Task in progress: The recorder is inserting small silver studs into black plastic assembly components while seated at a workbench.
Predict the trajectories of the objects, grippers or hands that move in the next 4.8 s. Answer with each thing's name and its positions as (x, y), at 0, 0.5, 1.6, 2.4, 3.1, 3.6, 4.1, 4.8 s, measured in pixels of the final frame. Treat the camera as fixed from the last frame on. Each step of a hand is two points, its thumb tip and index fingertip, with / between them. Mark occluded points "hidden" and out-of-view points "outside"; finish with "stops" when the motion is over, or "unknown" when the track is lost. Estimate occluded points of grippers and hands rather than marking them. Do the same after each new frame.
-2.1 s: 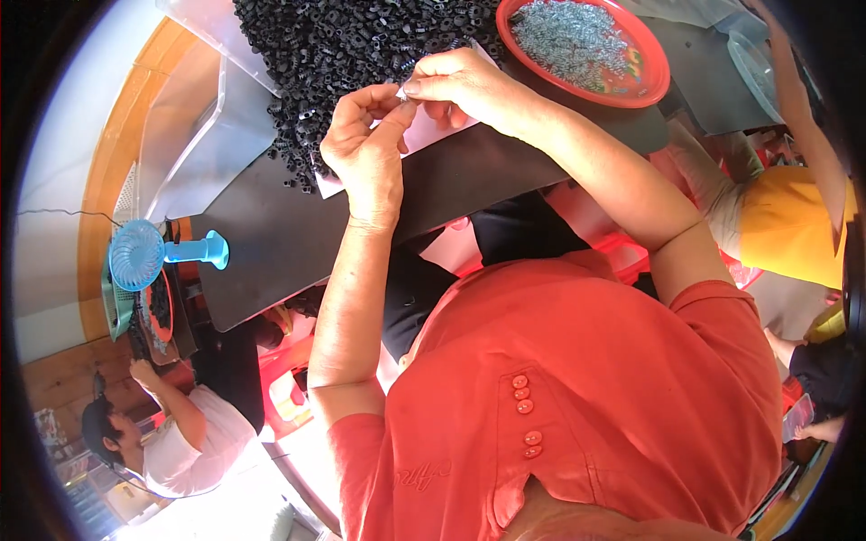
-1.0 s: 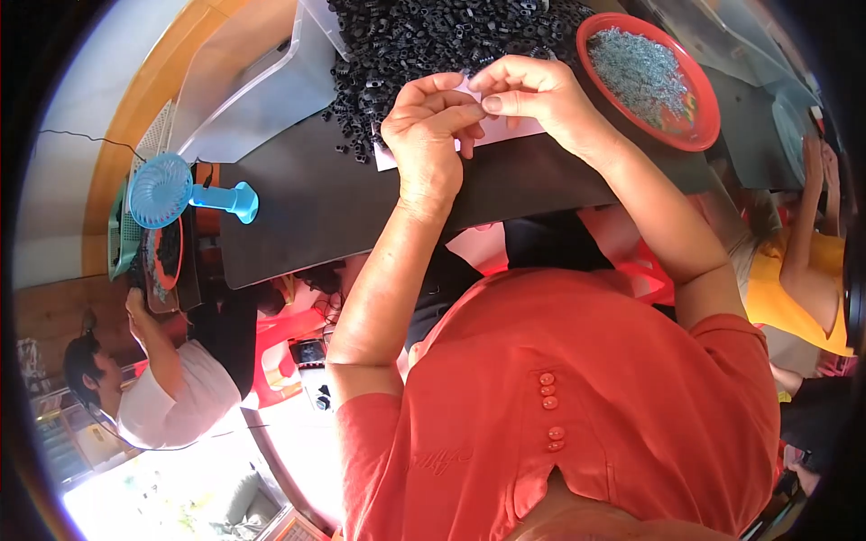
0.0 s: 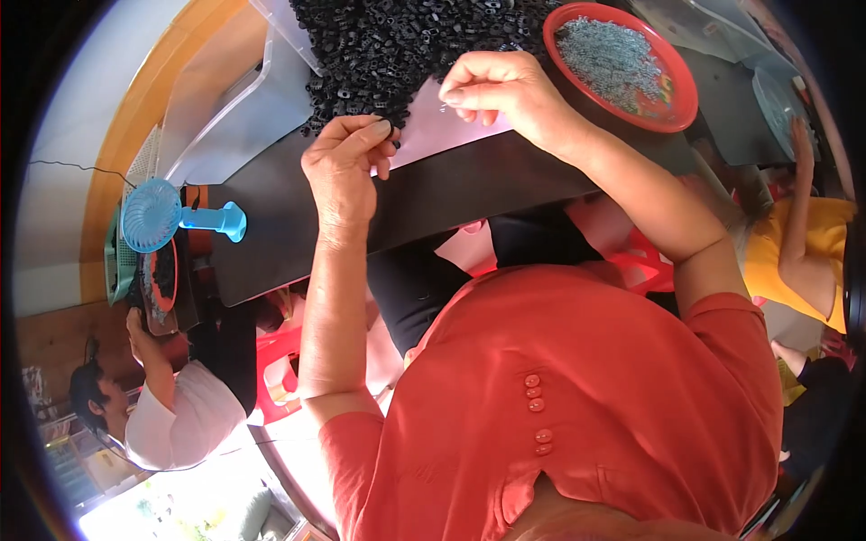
small black plastic part: (395, 135) (426, 105) (439, 187) (377, 202) (426, 109) (431, 108) stops
left hand: (378, 122)/(379, 120) (405, 102)/(421, 91) (434, 187)/(433, 180) (377, 208)/(377, 200) (424, 113)/(425, 109) (429, 110)/(430, 107) (429, 118)/(428, 112) (432, 116)/(434, 113)
right hand: (451, 97)/(451, 105) (444, 107)/(444, 104) (365, 148)/(362, 142) (325, 158)/(326, 154) (430, 96)/(419, 98) (440, 99)/(442, 101) stops

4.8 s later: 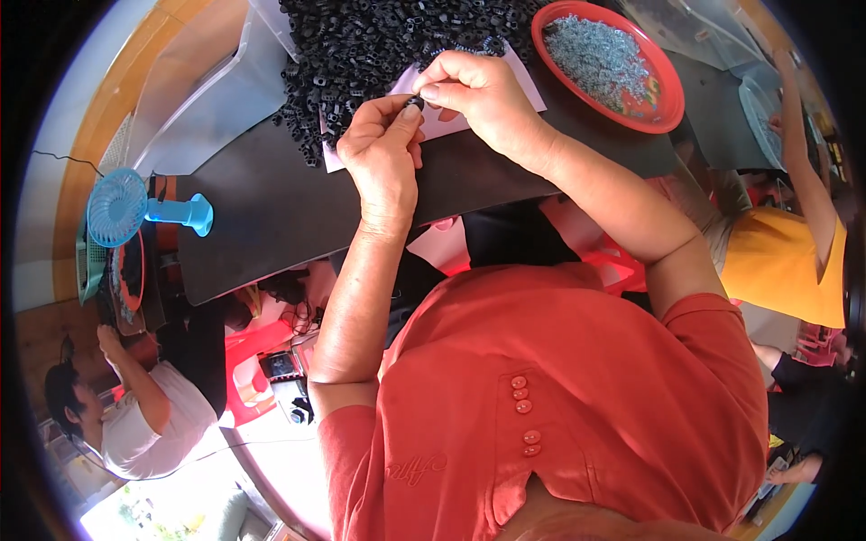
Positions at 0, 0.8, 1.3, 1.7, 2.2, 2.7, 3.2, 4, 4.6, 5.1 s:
small black plastic part: hidden hidden hidden hidden hidden hidden hidden (414, 123) (428, 152) (429, 151)
left hand: (412, 105)/(415, 102) (414, 108)/(412, 105) (407, 103)/(409, 99) (405, 114)/(410, 113) (215, 71)/(201, 62) (340, 145)/(329, 131) (371, 130)/(363, 126) (418, 128)/(414, 119) (432, 161)/(427, 152) (430, 161)/(427, 153)
right hand: (426, 92)/(421, 94) (423, 98)/(421, 93) (417, 116)/(426, 99) (418, 127)/(424, 112) (457, 80)/(450, 74) (460, 86)/(453, 82) (444, 91)/(446, 87) (419, 109)/(417, 105) (387, 111)/(385, 104) (386, 115)/(381, 110)

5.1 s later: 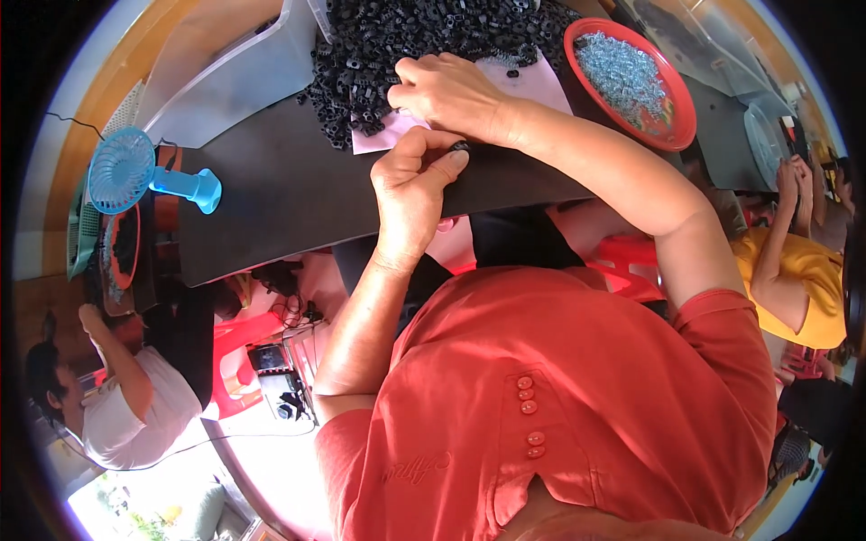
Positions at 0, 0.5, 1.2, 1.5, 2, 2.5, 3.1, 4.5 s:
small black plastic part: (460, 146) (430, 121) (437, 107) (437, 114) (445, 116) stops
left hand: (461, 156)/(458, 148) (432, 126)/(428, 122) (436, 111)/(435, 105) (435, 116)/(435, 110) (443, 118)/(441, 113) (450, 127)/(445, 124) (445, 117)/(445, 112) (442, 131)/(439, 121)
right hand: (416, 106)/(411, 101) (447, 109)/(448, 109) (450, 98)/(452, 96) (451, 105)/(457, 103) (460, 104)/(462, 105) (463, 112)/(467, 113) (452, 103)/(447, 101) (458, 114)/(453, 108)

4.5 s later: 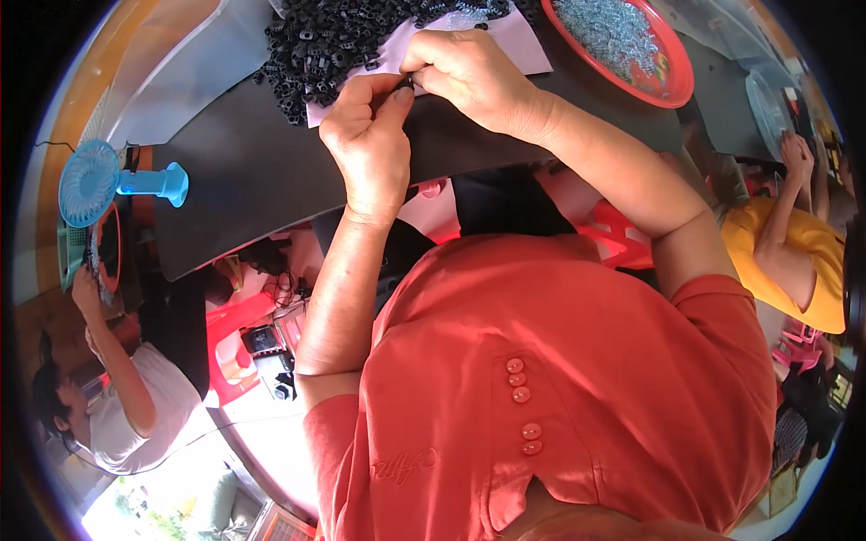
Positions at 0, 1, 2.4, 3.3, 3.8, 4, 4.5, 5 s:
left hand: (405, 94)/(401, 84) (398, 86)/(395, 77) (388, 77)/(390, 72) (397, 83)/(408, 83) (422, 79)/(425, 82) (302, 28)/(306, 41) (326, 53)/(317, 40) (344, 64)/(345, 53)
right hand: (419, 74)/(414, 69) (414, 67)/(403, 66) (410, 82)/(400, 59) (420, 91)/(407, 64) (420, 94)/(422, 63) (428, 57)/(428, 24) (446, 21)/(458, 10) (462, 32)/(463, 25)

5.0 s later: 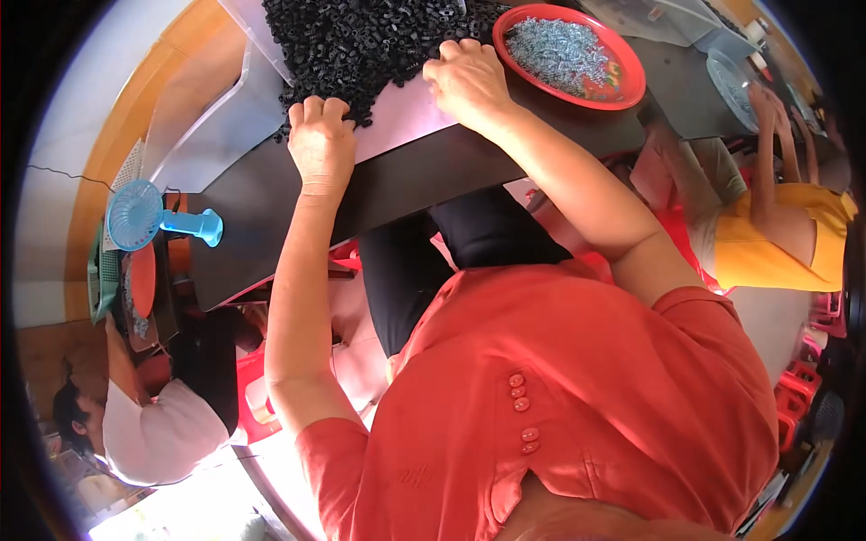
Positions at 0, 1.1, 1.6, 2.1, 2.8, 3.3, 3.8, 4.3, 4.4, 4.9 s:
small black plastic part: hidden (371, 123) (396, 134) (390, 130) (393, 126) (398, 139) (404, 151) (399, 150) (393, 149) (320, 97)
left hand: (346, 123)/(345, 114) (377, 130)/(372, 114) (404, 141)/(393, 128) (399, 136)/(391, 131) (398, 133)/(391, 124) (387, 140)/(384, 139) (409, 160)/(398, 155) (403, 158)/(393, 152) (395, 156)/(387, 150) (310, 99)/(315, 98)
right hand: (436, 84)/(437, 78) (442, 89)/(432, 83) (435, 118)/(430, 113) (418, 110)/(418, 106) (393, 108)/(386, 104) (405, 158)/(367, 128) (382, 114)/(382, 112) (376, 120)/(375, 115) (373, 121)/(372, 116) (342, 147)/(337, 144)

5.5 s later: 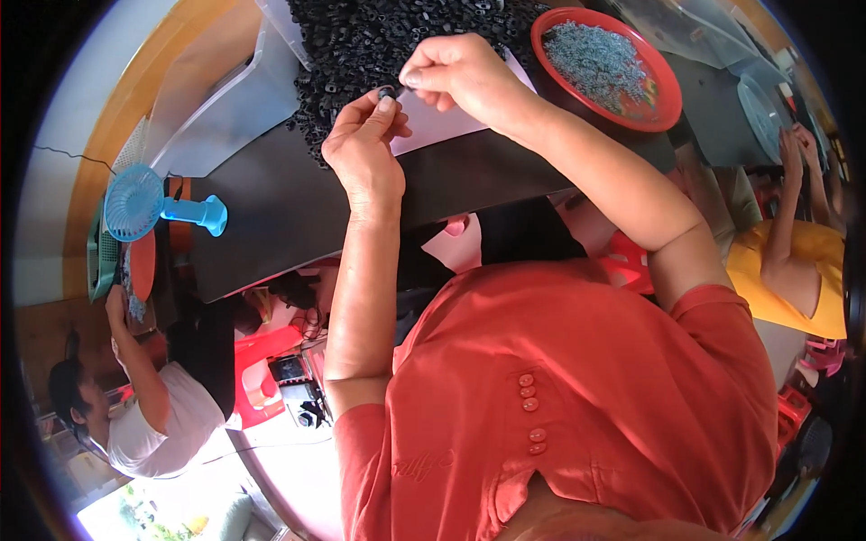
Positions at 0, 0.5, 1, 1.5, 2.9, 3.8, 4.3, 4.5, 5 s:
small black plastic part: (387, 92) (404, 99) (403, 104) (405, 107) hidden hidden hidden hidden hidden
small black plastic part: hidden hidden hidden hidden hidden hidden hidden (343, 97) (387, 107)
left hand: (382, 98)/(383, 92) (404, 105)/(402, 100) (403, 106)/(402, 102) (405, 111)/(401, 106) (405, 115)/(405, 113) (448, 91)/(437, 82) (405, 72)/(413, 79) (355, 99)/(347, 85) (379, 100)/(388, 103)
right hand: (406, 83)/(407, 91) (406, 83)/(406, 93) (410, 91)/(411, 88) (417, 95)/(409, 88) (412, 131)/(422, 118) (454, 51)/(456, 52) (429, 75)/(423, 76) (433, 70)/(432, 72) (420, 83)/(416, 83)

